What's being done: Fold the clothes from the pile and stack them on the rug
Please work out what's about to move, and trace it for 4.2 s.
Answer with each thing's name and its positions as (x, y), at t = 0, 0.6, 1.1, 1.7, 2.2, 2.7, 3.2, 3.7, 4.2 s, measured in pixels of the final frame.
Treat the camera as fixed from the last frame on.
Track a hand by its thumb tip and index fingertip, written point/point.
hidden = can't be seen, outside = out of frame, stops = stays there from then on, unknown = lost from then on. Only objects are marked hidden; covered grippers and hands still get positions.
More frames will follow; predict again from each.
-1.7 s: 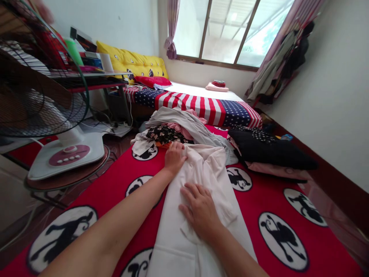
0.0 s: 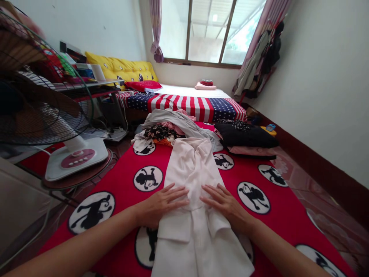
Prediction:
white buttoned jacket: (195, 206) (191, 211) (192, 172) (190, 172) (191, 172) (193, 172) (181, 177) (179, 146) (198, 191)
left hand: (172, 224)/(192, 207) (173, 245)/(173, 253) (183, 160)/(183, 163) (169, 177)/(164, 170) (163, 183)/(163, 177) (169, 197)/(174, 181) (175, 204)/(171, 192) (169, 160)/(172, 139) (182, 221)/(200, 211)
right hand: (212, 213)/(199, 200) (205, 239)/(203, 243) (202, 163)/(202, 164) (210, 178)/(214, 167) (196, 191)/(186, 179) (195, 186)/(182, 177) (180, 172)/(174, 172) (185, 132)/(184, 132) (219, 201)/(215, 203)

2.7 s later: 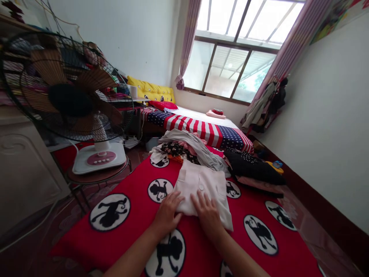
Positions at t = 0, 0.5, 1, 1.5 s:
white buttoned jacket: (203, 192) (194, 195) (198, 166) (207, 212)
left hand: (178, 213)/(185, 197) (187, 220)/(183, 207) (191, 176)/(196, 159) (189, 241)/(208, 234)
right hand: (203, 207)/(192, 195) (194, 190)/(188, 189) (204, 155)/(201, 154) (227, 227)/(222, 229)

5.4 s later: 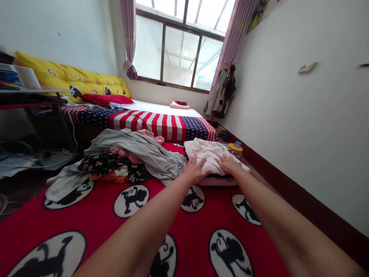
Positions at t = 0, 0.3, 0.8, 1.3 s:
left hand: (210, 173)/(205, 159) (159, 239)/(161, 214) outside outside
right hand: (216, 157)/(219, 153) (199, 219)/(200, 202) outside/(193, 249) outside/(194, 252)

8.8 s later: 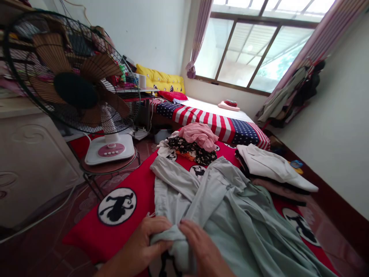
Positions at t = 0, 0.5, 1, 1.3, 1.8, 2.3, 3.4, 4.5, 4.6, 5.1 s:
pale gray-green garment: (225, 215) (235, 223) (224, 193) (225, 197) (229, 207) (225, 220) (218, 216) (208, 205) (210, 208) (208, 217)
left hand: (173, 241)/(170, 250) (178, 214)/(185, 203) unknown

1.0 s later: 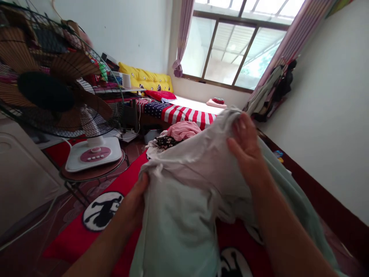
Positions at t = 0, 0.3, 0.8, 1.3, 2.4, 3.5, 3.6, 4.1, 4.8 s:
pale gray-green garment: (208, 185) (213, 189) (217, 198) (213, 210) (208, 208) (199, 199) (200, 201) (199, 210) (190, 210)
right hand: (233, 143)/(244, 119) (219, 219)/(217, 208) (250, 219)/(246, 220) unknown

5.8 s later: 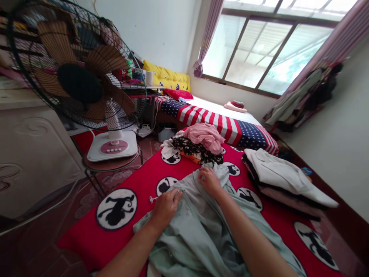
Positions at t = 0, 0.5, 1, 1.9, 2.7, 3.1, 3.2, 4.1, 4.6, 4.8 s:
pale gray-green garment: (205, 227) (204, 228) (207, 233) (210, 238) (210, 235) (210, 235) (210, 235) (213, 238) (215, 240) (217, 236)
left hand: (180, 192)/(180, 199) (181, 192)/(181, 197) (181, 193)/(180, 202) (185, 199)/(180, 208) (185, 198)/(182, 207) (186, 206)/(183, 213) (187, 205)/(183, 212) (186, 207)/(180, 214) (185, 213)/(184, 220) (186, 211)/(184, 219)
right hand: (201, 179)/(199, 179) (202, 181)/(200, 177) (194, 199)/(194, 207) (193, 203)/(197, 212) (189, 201)/(189, 198) (187, 202)/(189, 202) (188, 202)/(189, 200) (193, 204)/(192, 208) (190, 206)/(189, 212) (191, 203)/(189, 208)

